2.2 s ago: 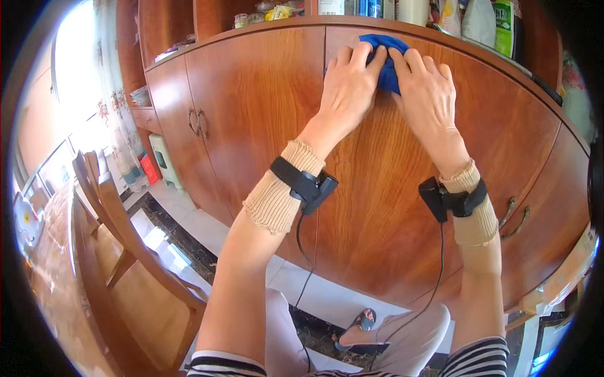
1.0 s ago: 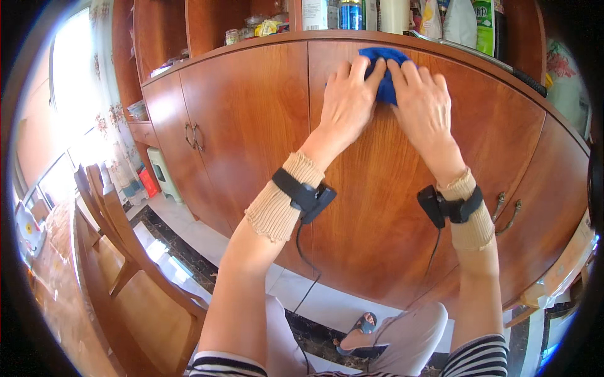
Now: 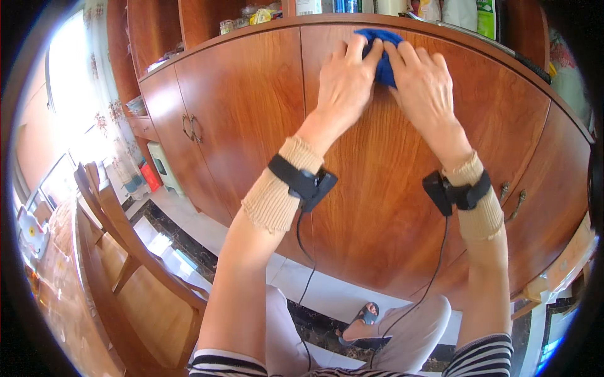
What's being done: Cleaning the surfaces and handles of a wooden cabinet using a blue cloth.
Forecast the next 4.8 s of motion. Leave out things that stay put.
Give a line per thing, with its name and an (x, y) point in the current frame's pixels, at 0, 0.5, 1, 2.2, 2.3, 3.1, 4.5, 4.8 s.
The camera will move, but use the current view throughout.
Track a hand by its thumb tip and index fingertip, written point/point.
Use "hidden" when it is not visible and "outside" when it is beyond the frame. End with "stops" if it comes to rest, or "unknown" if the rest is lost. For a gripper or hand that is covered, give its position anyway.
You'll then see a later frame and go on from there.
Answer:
blue cloth: (381, 54) (400, 117) (397, 95) (407, 103) (406, 108) (406, 111) (335, 103) (342, 96)
left hand: (364, 72)/(379, 47) (371, 119)/(382, 92) (368, 100)/(380, 72) (381, 116)/(385, 88) (380, 117)/(386, 90) (381, 118)/(386, 89) (315, 125)/(314, 93) (318, 120)/(317, 87)
right hand: (401, 70)/(392, 52) (392, 80)/(403, 69) (390, 39)/(397, 36) (391, 47)/(403, 44) (401, 49)/(412, 46) (402, 49)/(418, 48) (322, 42)/(331, 38) (328, 32)/(338, 29)

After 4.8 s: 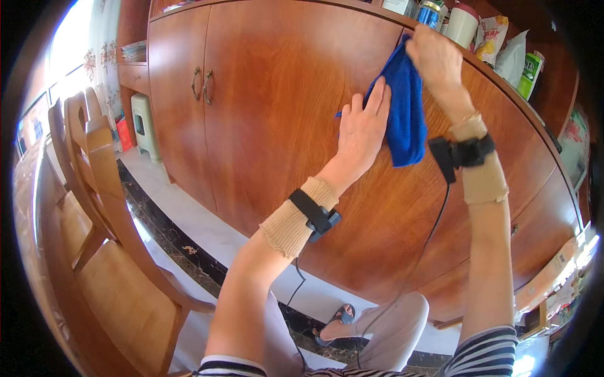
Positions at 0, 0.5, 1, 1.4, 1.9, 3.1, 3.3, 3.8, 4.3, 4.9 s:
blue cloth: (401, 104) (394, 124) (402, 121) (403, 140) (399, 184) (431, 74) (430, 91) (465, 80) (378, 210) (326, 179)
left hand: (369, 118)/(383, 86) (376, 124)/(392, 99) (378, 129)/(386, 105) (387, 145)/(395, 124) (386, 188)/(392, 171) (407, 85)/(421, 63) (410, 113)/(420, 95) (440, 92)/(458, 73) (360, 211)/(356, 190) (320, 184)/(319, 164)
right hand: (409, 41)/(417, 42) (390, 58)/(397, 57) (399, 52)/(409, 52) (418, 71)/(427, 70) (419, 136)/(429, 139) (447, 104)/(447, 86) (445, 125)/(444, 104) (473, 117)/(475, 94) (385, 222)/(380, 209) (345, 194)/(340, 177)

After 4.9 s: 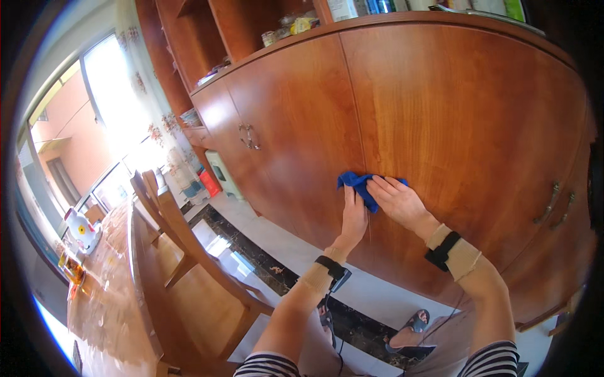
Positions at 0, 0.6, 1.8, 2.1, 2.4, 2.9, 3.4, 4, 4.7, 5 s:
blue cloth: (364, 188) (430, 126) (426, 112) (417, 113) (418, 114) (418, 114) (416, 114) (419, 116) (418, 135) (427, 133)
left hand: (363, 194)/(358, 176) (414, 142)/(424, 116) (414, 103)/(410, 55) (416, 73)/(406, 75) (404, 50)/(399, 74) (408, 51)/(399, 72) (407, 52)/(400, 74) (411, 53)/(403, 74) (411, 80)/(402, 89) (426, 150)/(425, 118)
right hand: (382, 199)/(374, 185) (450, 143)/(445, 116) (447, 134)/(444, 105) (447, 133)/(444, 106) (446, 133)/(442, 105) (447, 134)/(443, 106) (447, 134)/(443, 107) (449, 136)/(444, 111) (448, 155)/(442, 129) (449, 154)/(444, 129)

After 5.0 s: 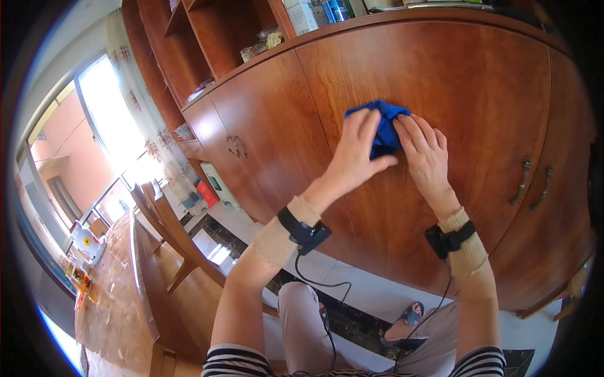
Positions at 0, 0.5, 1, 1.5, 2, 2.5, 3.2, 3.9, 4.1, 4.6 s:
blue cloth: (383, 127) (383, 129) (386, 164) (385, 165) (383, 165) (408, 51) (476, 77) (433, 187) (400, 112) (359, 160)
left hand: (384, 144)/(378, 114) (371, 145)/(376, 122) (367, 87)/(367, 106) (369, 83)/(366, 105) (372, 92)/(368, 110) (401, 61)/(413, 30) (473, 113)/(492, 94) (431, 198)/(433, 184) (394, 134)/(407, 110) (359, 171)/(361, 155)
right hand: (408, 145)/(399, 121) (401, 139)/(395, 120) (410, 164)/(403, 145) (409, 164)/(402, 144) (407, 163)/(401, 144) (431, 35)/(416, 14) (509, 118)/(500, 88) (453, 213)/(446, 195) (435, 130)/(421, 107) (387, 167)/(375, 156)

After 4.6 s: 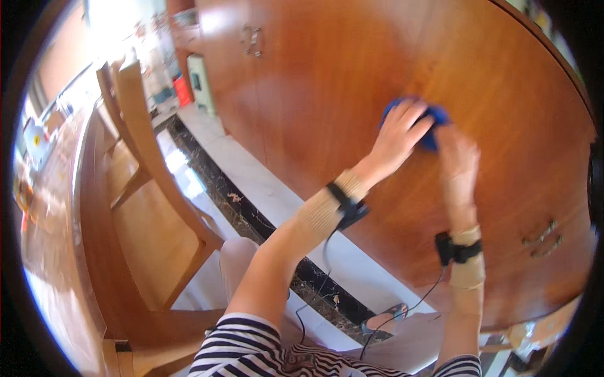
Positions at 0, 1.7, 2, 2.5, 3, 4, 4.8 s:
blue cloth: (422, 123) (355, 160) (348, 190) (341, 219) (335, 223) (183, 213) (182, 231)
left hand: (414, 134)/(430, 121) (370, 173)/(366, 159) (349, 197)/(345, 183) (328, 209)/(324, 200) (315, 218)/(297, 208) (197, 265)/(208, 258) (196, 267)/(197, 258)
right hand: (445, 147)/(441, 130) (383, 176)/(375, 163) (358, 190)/(350, 180) (336, 206)/(333, 205) (327, 196)/(322, 203) (152, 183)/(170, 173) (158, 197)/(171, 198)

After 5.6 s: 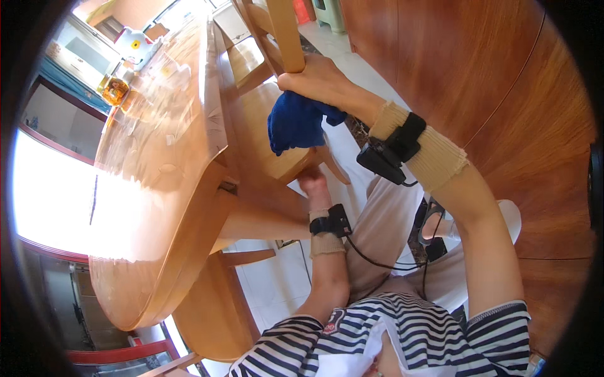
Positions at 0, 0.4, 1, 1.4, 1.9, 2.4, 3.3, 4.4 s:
blue cloth: (298, 123) (298, 123) (284, 139) (299, 156) (427, 79) (381, 111) (331, 106) (285, 80)
wooden slat-back chair: (276, 102) (268, 102) (259, 110) (253, 105) (257, 114) stops
wooden slat-back chair: (247, 55) (247, 55) (247, 55) (247, 55) (247, 55) (247, 55) (269, 46) (257, 82)
left hand: (302, 164)/(300, 156) (319, 160)/(316, 158) (316, 169)/(315, 162) (310, 166)/(313, 161) (367, 34)/(371, 35) (346, 72)/(344, 76) (279, 74)/(271, 86) (292, 103)/(288, 104)
right hand: (280, 79)/(290, 76) (280, 80)/(288, 76) (261, 96)/(273, 89) (275, 124)/(288, 93) (441, 49)/(428, 58) (386, 98)/(379, 104) (331, 93)/(326, 99) (270, 73)/(269, 66)

